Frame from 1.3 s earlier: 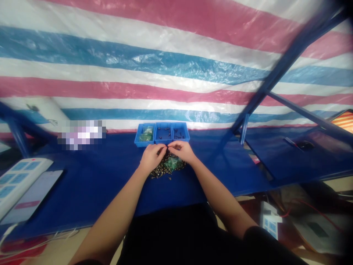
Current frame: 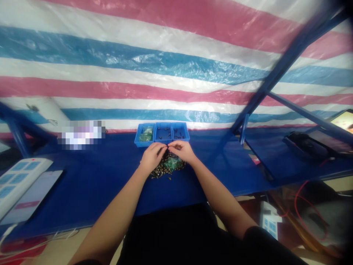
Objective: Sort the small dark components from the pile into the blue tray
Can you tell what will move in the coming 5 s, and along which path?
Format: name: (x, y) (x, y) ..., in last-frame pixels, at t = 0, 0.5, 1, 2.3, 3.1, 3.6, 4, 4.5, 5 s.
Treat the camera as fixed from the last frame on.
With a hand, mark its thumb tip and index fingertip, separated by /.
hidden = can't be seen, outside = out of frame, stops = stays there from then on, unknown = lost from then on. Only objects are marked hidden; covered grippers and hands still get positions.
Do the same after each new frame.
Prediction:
left hand: (166, 149)/(167, 148) (166, 150)/(167, 146) (167, 150)/(166, 140) (166, 150)/(167, 148) (160, 141)/(158, 140) (157, 143)/(157, 143) (156, 144)/(156, 144) (157, 145)/(157, 144) (160, 145)/(161, 141)
right hand: (170, 149)/(169, 146) (170, 149)/(169, 146) (171, 148)/(169, 146) (170, 148)/(169, 146) (172, 148)/(170, 145) (173, 147)/(171, 145) (166, 137)/(165, 138) (167, 136)/(165, 138) (182, 136)/(183, 127)

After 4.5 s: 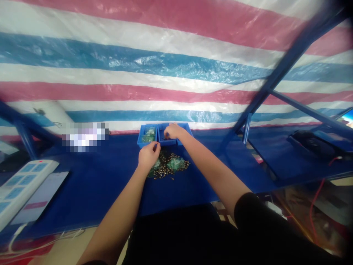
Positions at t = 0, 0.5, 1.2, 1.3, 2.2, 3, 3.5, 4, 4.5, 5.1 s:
small dark component: hidden hidden hidden (178, 145) (169, 147) (168, 146) (169, 145) (169, 143) (168, 146) (168, 146)
left hand: (159, 146)/(159, 145) (163, 146)/(163, 142) (162, 146)/(163, 142) (163, 146)/(164, 144) (169, 151)/(171, 147) (167, 149)/(168, 147) stops
right hand: (169, 137)/(167, 139) (184, 137)/(185, 128) (183, 141)/(185, 136) (179, 146)/(179, 145) (172, 149)/(169, 143) stops

